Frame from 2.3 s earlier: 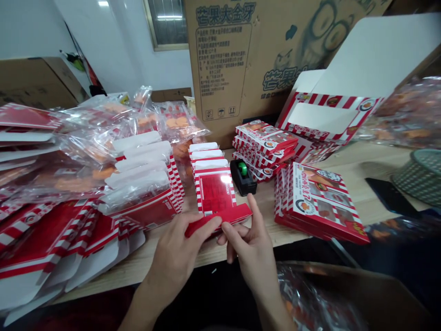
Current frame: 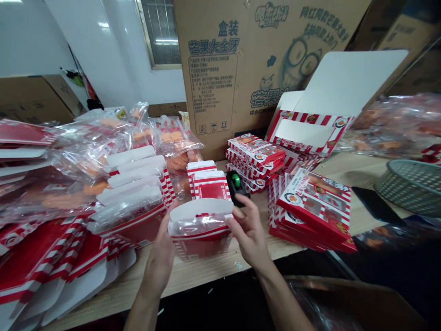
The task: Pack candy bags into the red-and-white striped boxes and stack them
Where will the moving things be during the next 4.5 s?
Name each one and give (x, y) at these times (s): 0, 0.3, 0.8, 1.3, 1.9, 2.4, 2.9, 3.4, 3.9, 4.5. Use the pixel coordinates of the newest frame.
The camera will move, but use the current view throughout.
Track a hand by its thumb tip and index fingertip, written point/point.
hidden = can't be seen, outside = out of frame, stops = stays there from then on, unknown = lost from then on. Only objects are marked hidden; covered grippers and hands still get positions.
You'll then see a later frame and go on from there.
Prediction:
red-and-white striped candy box: (201, 232) (203, 239) (204, 236) (204, 235) (208, 236) (213, 236) (215, 233) (217, 243) (265, 220) (316, 196)
red-and-white striped candy box: (212, 188) (212, 188) (212, 188) (212, 188) (212, 188) (212, 188) (212, 188) (212, 188) (218, 207) (218, 210)
left hand: (172, 223)/(179, 208) (183, 233)/(183, 235) (179, 227)/(185, 224) (190, 239)/(191, 235) (187, 238)/(190, 228) (194, 239)/(195, 234) (201, 245)/(211, 234) (210, 257)/(214, 237) (208, 211)/(196, 200) (199, 219)/(198, 217)
right hand: (229, 218)/(227, 202) (225, 229)/(232, 231) (221, 228)/(223, 230) (223, 238)/(217, 235) (242, 187)/(243, 193) (246, 197)/(245, 204) (226, 233)/(250, 206) (224, 247)/(232, 225) unknown

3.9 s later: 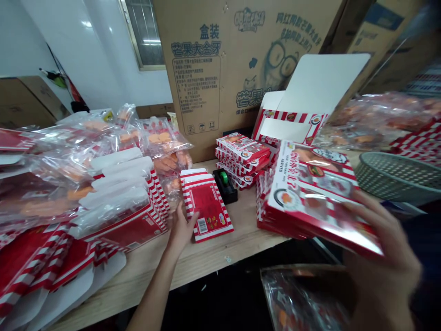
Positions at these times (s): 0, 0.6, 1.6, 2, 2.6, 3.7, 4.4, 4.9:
red-and-white striped candy box: (248, 214) (294, 189) stops
red-and-white striped candy box: (207, 206) (208, 208) (198, 224) (196, 227) (198, 229) (199, 231) (201, 226) (199, 228)
left hand: (198, 210)/(186, 200) (189, 219)/(189, 217) (168, 218)/(181, 205) (176, 227)/(185, 231) (174, 233)/(177, 234) (179, 232)/(177, 226) (187, 235)/(189, 226) (188, 246)/(203, 224)

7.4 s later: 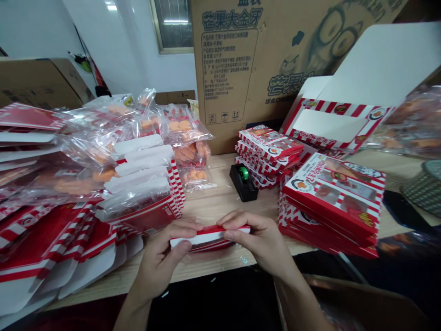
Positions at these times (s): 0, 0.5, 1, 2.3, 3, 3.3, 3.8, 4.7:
red-and-white striped candy box: (209, 240) (211, 243) (199, 248) (207, 234) (209, 246) (215, 251) (229, 241) (224, 243)
left hand: (189, 239)/(197, 235) (173, 265)/(185, 236) (180, 254)/(187, 247) (201, 244)/(194, 242) (197, 246)/(196, 245) (194, 247)/(195, 245) (207, 244)/(210, 239) (209, 248)/(223, 235)
right hand: (223, 234)/(224, 232) (230, 245)/(224, 237) (217, 250)/(214, 253) (240, 228)/(227, 234) (231, 255)/(226, 255) (253, 182)/(250, 183) (251, 192)/(249, 194) (228, 227)/(250, 200)

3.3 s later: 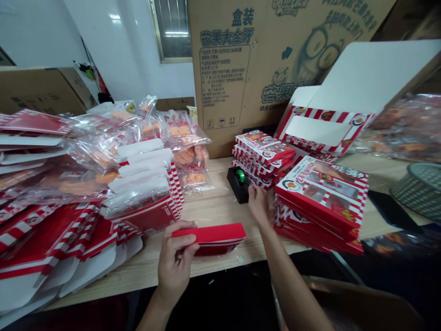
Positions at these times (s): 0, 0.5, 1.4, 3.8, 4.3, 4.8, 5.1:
red-and-white striped candy box: (323, 188) (323, 188) (323, 188) (337, 213) (360, 222) hidden hidden
red-and-white striped candy box: (209, 239) (225, 229) (219, 237) (379, 178) (399, 186) (362, 183) (362, 183)
red-and-white striped candy box: (143, 212) (143, 212) (143, 212) (143, 212) (143, 212) (143, 212) (155, 217)
left hand: (192, 242)/(193, 240) (204, 241)/(207, 235) (206, 243)/(219, 230) (324, 170)/(306, 160) (331, 183)/(311, 169) (107, 212)/(78, 206) (115, 217)/(113, 209)
right hand: (249, 184)/(247, 185) (248, 194)/(246, 197) (223, 223)/(245, 200) (404, 181)/(356, 175) (436, 191)/(385, 184) (279, 218)/(272, 206) (179, 216)/(180, 192)

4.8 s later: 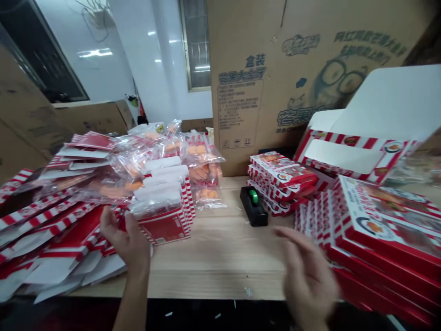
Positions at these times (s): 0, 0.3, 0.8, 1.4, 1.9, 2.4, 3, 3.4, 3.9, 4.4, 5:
red-and-white striped candy box: (160, 221) (166, 226) (208, 246) (205, 254) (206, 254) (209, 256) (206, 265) (225, 250) (243, 247) (244, 246) (250, 236)
red-and-white striped candy box: (158, 192) (158, 192) (158, 192) (160, 207) (155, 260) stops
left hand: (130, 213)/(112, 205) (135, 219)/(135, 212) (178, 232)/(186, 218) (172, 207)/(175, 194) (186, 223)/(192, 211) (184, 233)/(187, 234) (180, 249)/(190, 251) (212, 242)/(218, 237) (225, 247)/(221, 234) (220, 241)/(222, 235) (232, 238)/(223, 217)
right hand: (283, 245)/(277, 232) (186, 227)/(190, 205) (223, 238)/(218, 243) (227, 239)/(220, 238) (222, 240)/(218, 240) (223, 236)/(219, 232) (210, 260)/(203, 248) (237, 248)/(232, 247) (255, 255)/(259, 247) (264, 241)/(256, 243) (261, 231)/(258, 227)

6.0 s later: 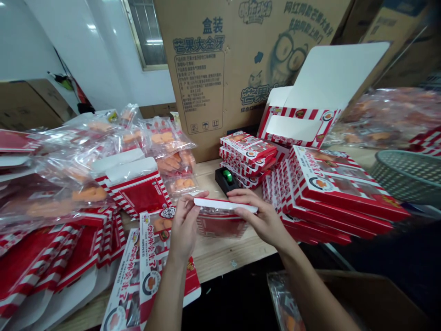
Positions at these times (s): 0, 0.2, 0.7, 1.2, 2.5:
left hand: (197, 204)/(195, 199) (202, 207)/(204, 202) (210, 215)/(211, 213) (210, 210)/(213, 209) (200, 216)/(200, 208)
right hand: (236, 210)/(226, 201) (241, 208)/(227, 202) (242, 204)/(241, 202) (238, 208)/(238, 206) (240, 192)/(239, 195)

